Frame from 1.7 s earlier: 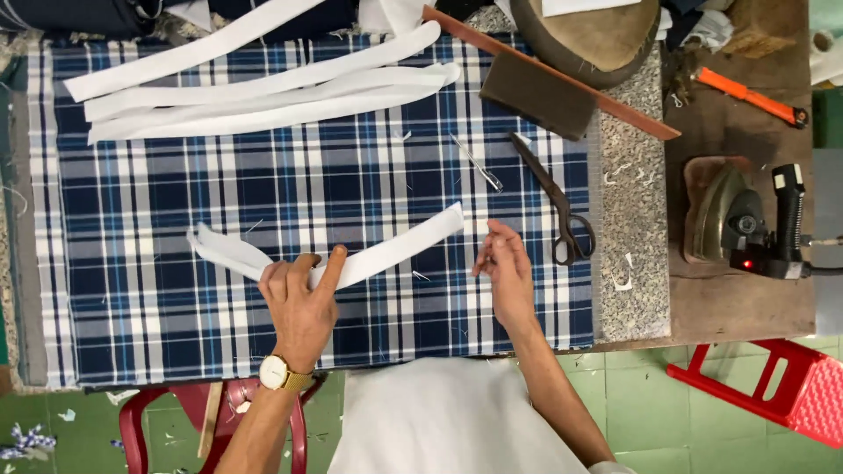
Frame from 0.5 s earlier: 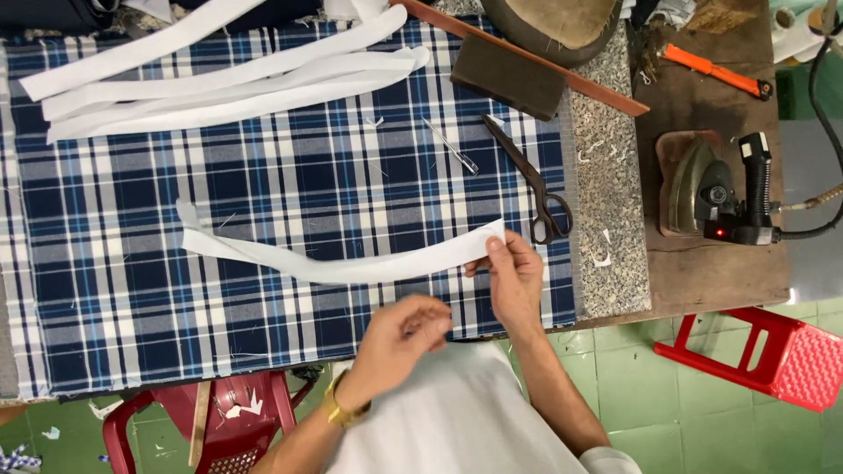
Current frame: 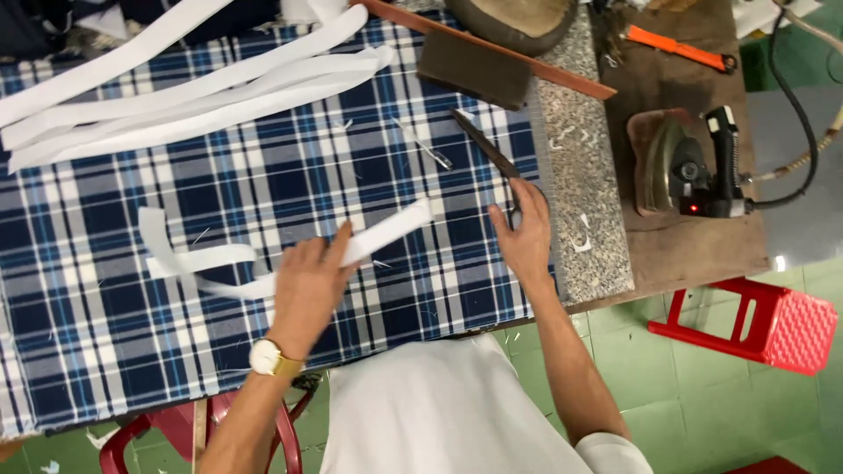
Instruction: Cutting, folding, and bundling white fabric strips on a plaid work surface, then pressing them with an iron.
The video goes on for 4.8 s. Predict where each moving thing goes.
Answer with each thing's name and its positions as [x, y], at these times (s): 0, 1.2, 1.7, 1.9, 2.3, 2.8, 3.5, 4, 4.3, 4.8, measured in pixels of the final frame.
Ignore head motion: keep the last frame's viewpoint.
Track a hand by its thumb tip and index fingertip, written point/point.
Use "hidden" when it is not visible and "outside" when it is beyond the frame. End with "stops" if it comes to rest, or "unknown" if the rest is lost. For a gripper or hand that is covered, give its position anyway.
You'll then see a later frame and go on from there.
steam iron with black handle: [690, 171] [693, 178] [562, 262] [461, 263] [438, 248] [463, 240] [682, 206] [694, 175] stops
long white fabric strip: [283, 279] [282, 272] [280, 258] [277, 257] [268, 258] [286, 253] [313, 272] [389, 269] [428, 283] [370, 278]
long white fabric strip: [279, 286] [282, 275] [278, 261] [274, 262] [264, 261] [286, 254] [314, 273] [393, 269] [432, 285] [405, 305]
left hand: [354, 263]/[350, 225] [380, 269]/[381, 245] [380, 262]/[386, 237] [379, 262]/[381, 240] [367, 261]/[363, 251] [369, 260]/[366, 248] [381, 262]/[378, 236] [434, 252]/[421, 229] [458, 266]/[445, 238] [394, 273]/[390, 244]
right hand: [493, 203]/[513, 177] [708, 152]/[723, 152] [555, 258]/[576, 232] [431, 271]/[445, 248] [404, 256]/[423, 241] [420, 252]/[434, 238] [675, 162]/[692, 200] [615, 154]/[607, 166] [445, 253]/[439, 219] [415, 251]/[404, 233]

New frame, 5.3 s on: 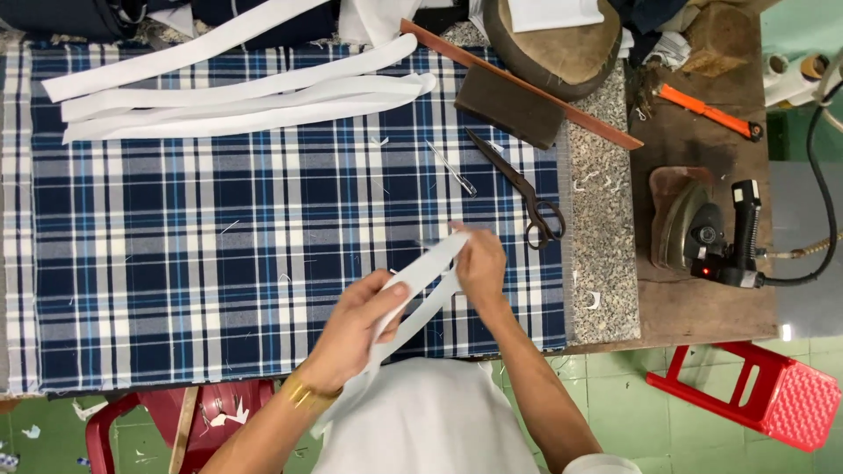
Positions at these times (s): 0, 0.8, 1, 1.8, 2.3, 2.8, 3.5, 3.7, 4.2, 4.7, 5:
long white fabric strip: [382, 303] [293, 250] [333, 285] [320, 284] [312, 275] [327, 313] [292, 321] [303, 327] [305, 310] [274, 304] [282, 294]
long white fabric strip: [419, 320] [363, 245] [344, 171] [357, 156] stops
left hand: [407, 284]/[400, 301] [303, 262]/[295, 260] [376, 271]/[368, 274] [359, 253]/[362, 239] [405, 278]/[418, 266] [424, 314]/[411, 279] [422, 299]/[421, 285] [420, 300]/[417, 287] [427, 295]/[425, 286] [414, 291]/[415, 282] [413, 290]/[413, 276]
right hand: [463, 236]/[451, 238] [420, 186]/[409, 177] [418, 166]/[405, 164] [450, 235]/[443, 235] [449, 301]/[447, 292] [439, 307]/[443, 296] [441, 303]/[454, 269] [468, 298]/[442, 280] [451, 289]/[437, 287] [441, 295]/[432, 285] [442, 293]/[434, 289]

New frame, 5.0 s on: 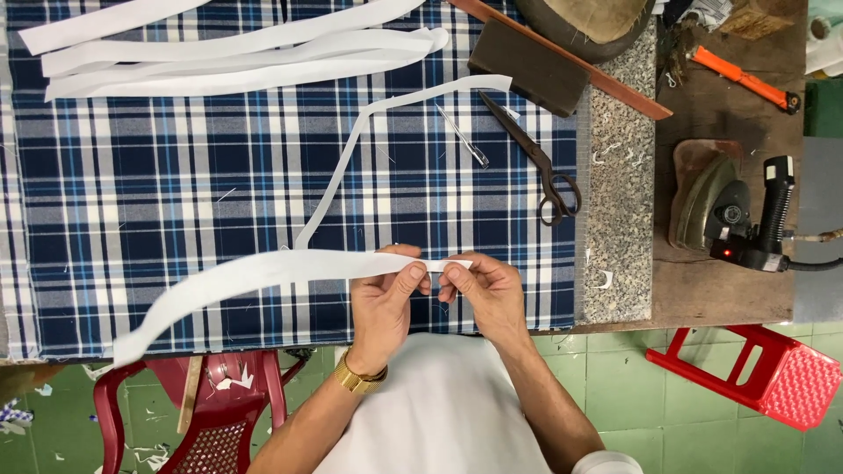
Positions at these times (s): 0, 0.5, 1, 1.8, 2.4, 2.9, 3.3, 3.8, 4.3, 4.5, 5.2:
large dark tailor's scissors: [540, 158] [540, 158] [540, 158] [536, 158] [546, 200] [450, 264] [439, 265] stops
long white fabric strip: [281, 266] [303, 229] [305, 217] [231, 228] [194, 254] [217, 238] [212, 277] [237, 266] [233, 258] [225, 264] [227, 263]
left hand: [420, 265]/[420, 250] [424, 259]/[428, 256] [424, 256]/[427, 257] [416, 248]/[423, 248] [402, 235]/[408, 230] [396, 230]/[403, 221] [396, 238]/[406, 230] [403, 240]/[410, 230] [402, 240]/[409, 232] [402, 238]/[409, 233] [402, 237]/[411, 239]
right hand: [450, 269]/[442, 264] [447, 272]/[439, 258] [446, 265]/[441, 266] [548, 214]/[546, 196] [522, 266]/[547, 225] [470, 352]/[438, 276] [452, 354]/[429, 273] [452, 354]/[432, 271] [449, 351]/[433, 270] stops

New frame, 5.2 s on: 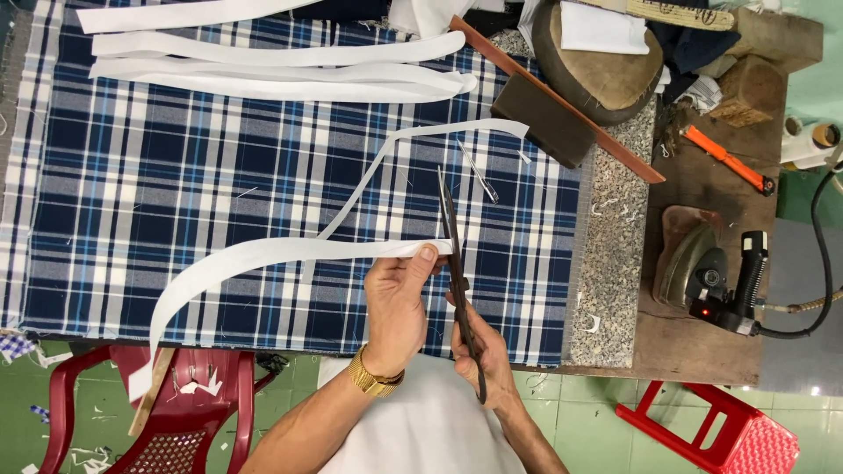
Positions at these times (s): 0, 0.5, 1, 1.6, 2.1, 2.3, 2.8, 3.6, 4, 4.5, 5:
large dark tailor's scissors: [457, 282] [459, 282] [460, 281] [462, 282] [463, 284] [462, 285] [461, 290] [460, 300] [460, 302] stops
long white fabric strip: [263, 252] [262, 255] [267, 242] [254, 229] [269, 205] [265, 196] [266, 179] [265, 157] [260, 153] [263, 144] [261, 142]
left hand: [429, 250]/[435, 254] [435, 252]/[444, 254] [434, 250]/[444, 253] [437, 251]/[444, 253] [438, 253]/[443, 255] [438, 253]/[443, 260] [437, 256]/[442, 258] [434, 263]/[438, 266] [432, 265]/[436, 268] stops
right hand: [461, 363]/[450, 290] [466, 367]/[451, 286] [472, 362]/[454, 290] [476, 364]/[453, 290] [481, 367]/[455, 295] [482, 366]/[455, 296] [483, 365]/[458, 301] [480, 368]/[456, 310] [472, 366]/[466, 311] [477, 372]/[457, 318] [478, 372]/[459, 320]

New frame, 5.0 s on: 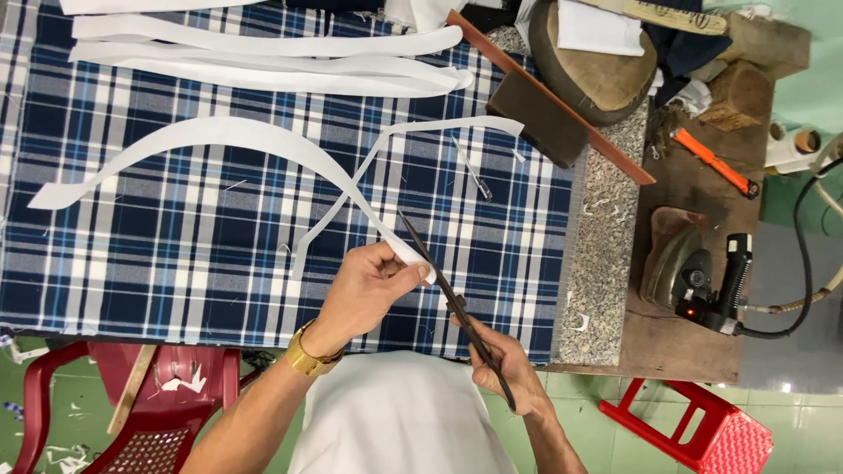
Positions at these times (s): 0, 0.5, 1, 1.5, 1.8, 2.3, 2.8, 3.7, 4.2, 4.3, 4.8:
large dark tailor's scissors: [454, 305] [458, 306] [463, 306] [484, 269] [528, 242] [529, 223] [529, 225] [529, 225] [529, 225] [529, 224] [534, 235]
long white fabric strip: [253, 134] [264, 117] [266, 97] [273, 100] [294, 181] [274, 226] [274, 212] [261, 207] [256, 206] [253, 202] [319, 138]
left hand: [428, 267]/[430, 274] [430, 270]/[434, 277] [436, 269]/[438, 276] [422, 271]/[416, 280] [396, 264]/[408, 246] [402, 253]/[407, 243] [410, 258]/[412, 238] [415, 282]/[416, 241] [407, 270]/[408, 235] [409, 271]/[406, 233] [398, 267]/[410, 235]
right hand: [471, 371]/[452, 319] [477, 374]/[455, 320] [480, 372]/[462, 319] [483, 314]/[492, 285] [513, 276]/[535, 258] [501, 253]/[509, 234] [444, 260]/[445, 263] [448, 251]/[437, 247] [491, 241]/[486, 230] [520, 253]/[523, 235] [533, 278]/[541, 250]

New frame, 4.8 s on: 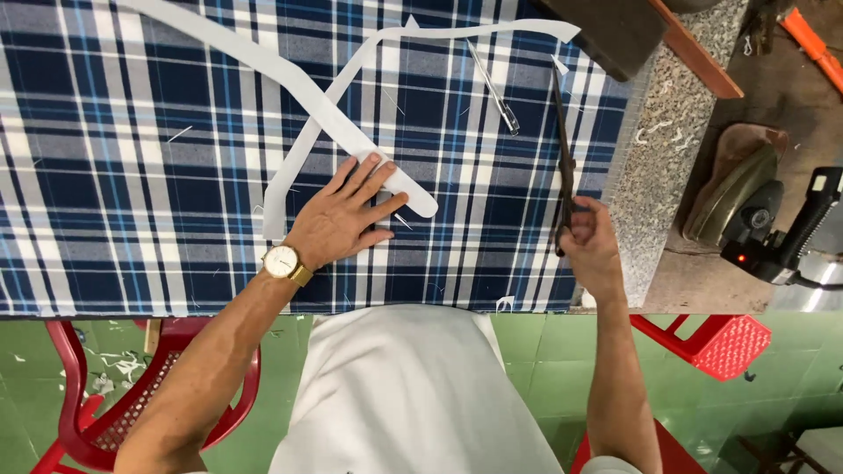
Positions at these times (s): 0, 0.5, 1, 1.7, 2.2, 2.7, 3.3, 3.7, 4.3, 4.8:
large dark tailor's scissors: [566, 171] [506, 287] [493, 259] [488, 259] [504, 252] [571, 196] [567, 199] stops
long white fabric strip: [274, 66] [289, 72] [292, 72] [296, 74] [289, 69] [244, 229] [237, 231] [274, 269] [296, 294] [310, 252]
left hand: [399, 235]/[412, 196] [393, 237]/[410, 198] [394, 234]/[411, 198] [394, 235]/[411, 198] [396, 238]/[410, 198] [424, 253]/[417, 201] [412, 214]/[425, 197] [434, 220]/[433, 209] [448, 255]/[447, 225] [439, 254]/[450, 220]
right hand: [561, 234]/[575, 199] [532, 312]/[508, 315] [511, 299]/[504, 272] [500, 303]/[500, 275] [503, 300]/[508, 274] [551, 243]/[578, 222] [556, 258]/[579, 222] [500, 238]/[492, 212] [488, 239]/[473, 213] [496, 248]/[476, 229]

